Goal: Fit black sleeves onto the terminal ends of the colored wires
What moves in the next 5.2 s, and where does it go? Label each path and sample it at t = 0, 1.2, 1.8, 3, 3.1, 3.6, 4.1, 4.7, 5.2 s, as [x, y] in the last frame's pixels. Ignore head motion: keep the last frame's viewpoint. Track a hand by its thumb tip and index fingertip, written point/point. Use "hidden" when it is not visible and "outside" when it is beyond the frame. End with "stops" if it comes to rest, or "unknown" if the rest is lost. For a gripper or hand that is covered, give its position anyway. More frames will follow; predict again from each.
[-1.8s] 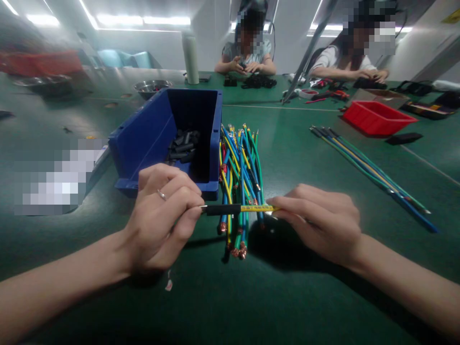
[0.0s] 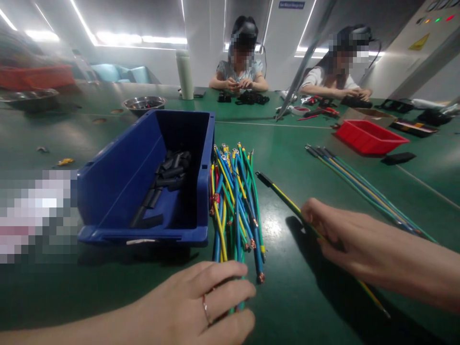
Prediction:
yellow-green wire with black sleeve: [309, 224] [320, 195] [343, 187] [345, 183] stops
green-yellow wire with ring terminal: [255, 194] [255, 194] [255, 194] [255, 194] [255, 194] [257, 185] [264, 183] [290, 177] [197, 206]
left hand: [241, 331]/[253, 321] [235, 319]/[250, 318] [241, 325]/[253, 320] [245, 331]/[253, 321] [244, 330]/[253, 322] [240, 344]/[251, 313] [239, 320]/[251, 317] [239, 323]/[251, 318] [219, 308]/[248, 316]
right hand: [318, 239]/[312, 234] [319, 194]/[313, 194] [338, 186]/[335, 193] [277, 247]/[266, 245] [271, 265]/[263, 263] [273, 241]/[275, 250] [292, 219]/[282, 190] [279, 228]/[276, 229] [273, 246]/[265, 253]

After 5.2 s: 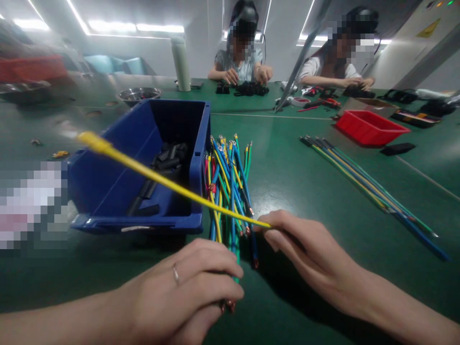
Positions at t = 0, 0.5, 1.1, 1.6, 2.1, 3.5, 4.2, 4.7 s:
green-yellow wire with ring terminal: [194, 196] [179, 280] [229, 263] [240, 264] [260, 245] [277, 256] [289, 252] [292, 250]
right hand: [266, 232]/[259, 238] [265, 257]/[252, 255] [261, 261]/[256, 258] [261, 259]/[248, 250] [270, 243]/[252, 234] [270, 252]/[252, 243] [279, 248]/[256, 241] [271, 245]/[259, 239]

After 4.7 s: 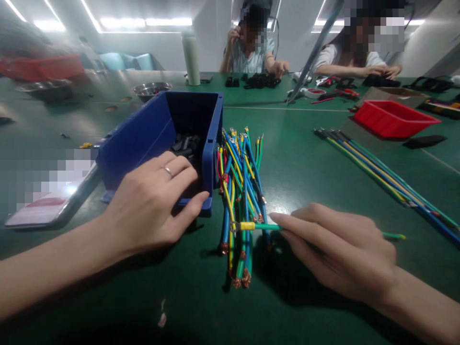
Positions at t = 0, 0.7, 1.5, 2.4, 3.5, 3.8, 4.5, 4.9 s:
black sleeve: hidden hidden hidden hidden [198, 220] [197, 219] [215, 240] [214, 234]
left hand: [204, 195]/[196, 189] [214, 195]/[197, 196] [214, 195]/[191, 203] [193, 217]/[204, 218] [194, 221]/[201, 215] [196, 221]/[204, 212] [211, 243]/[219, 237] [211, 240]/[215, 234]

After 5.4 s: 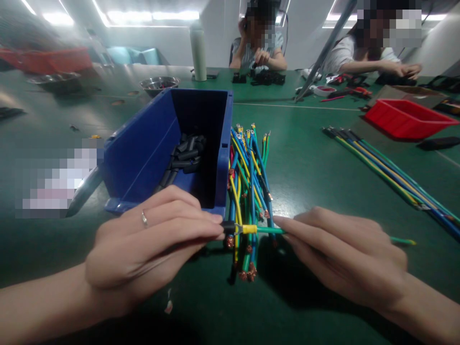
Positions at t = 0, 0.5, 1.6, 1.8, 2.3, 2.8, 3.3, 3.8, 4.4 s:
green-yellow wire with ring terminal: [320, 234] [317, 240] [318, 242] [319, 240] [318, 241] [318, 243] [316, 244] [311, 244] [307, 244]
black sleeve: [224, 227] [226, 237] [237, 239] [238, 234] [241, 239] [248, 240] [249, 241] [249, 244] [245, 246]
left hand: [208, 233]/[225, 237] [208, 250]/[233, 246] [219, 258]/[221, 217] [207, 236]/[218, 219] [216, 238]/[225, 229] [216, 237]/[231, 230] [218, 237]/[227, 232] [214, 237]/[227, 239] [208, 241]/[223, 244]
right hand: [290, 231]/[276, 224] [292, 237]/[276, 230] [291, 240]/[275, 231] [292, 236]/[278, 228] [291, 236]/[275, 229] [288, 239]/[272, 231] [285, 241]/[270, 231] [281, 248]/[266, 234] [288, 253]/[265, 238]

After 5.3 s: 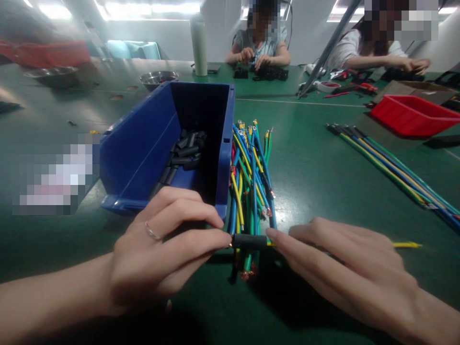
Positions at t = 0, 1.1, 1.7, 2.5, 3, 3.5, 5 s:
green-yellow wire with ring terminal: [320, 244] [294, 234] [355, 190] [359, 217] [358, 204] [372, 178] [387, 155]
black sleeve: hidden hidden [290, 156] [287, 156] [290, 150] [306, 134] [342, 125]
left hand: [210, 236]/[228, 238] [191, 226]/[199, 240] [201, 233]/[214, 233] [231, 301]/[249, 285] [234, 289]/[250, 284] [240, 296]/[257, 285] [231, 287]/[257, 283]
right hand: [298, 248]/[273, 237] [303, 243]/[276, 222] [345, 190]/[329, 176] [313, 184]/[313, 173] [330, 195]/[322, 195] [343, 177]/[335, 174] [363, 159]/[365, 156]

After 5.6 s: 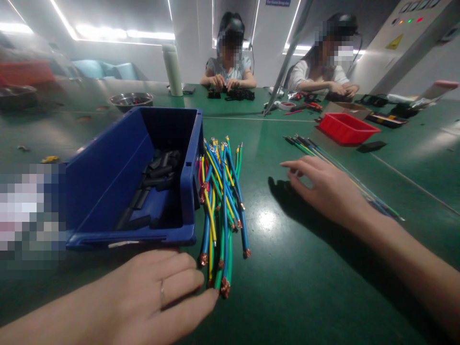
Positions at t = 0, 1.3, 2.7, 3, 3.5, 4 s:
yellow-green wire with ring terminal: hidden [251, 177] [298, 165] [311, 154] [235, 207] [245, 223]
left hand: [191, 306]/[218, 299] [191, 308]/[216, 298] [193, 292]/[218, 296] [168, 291]/[205, 293] [167, 225]/[168, 204] [179, 240]/[170, 212]
right hand: [289, 176]/[281, 168] [265, 222]/[261, 214] [263, 200]/[253, 210] [274, 198]/[268, 201] [261, 212]/[270, 237] [254, 224]/[264, 243]

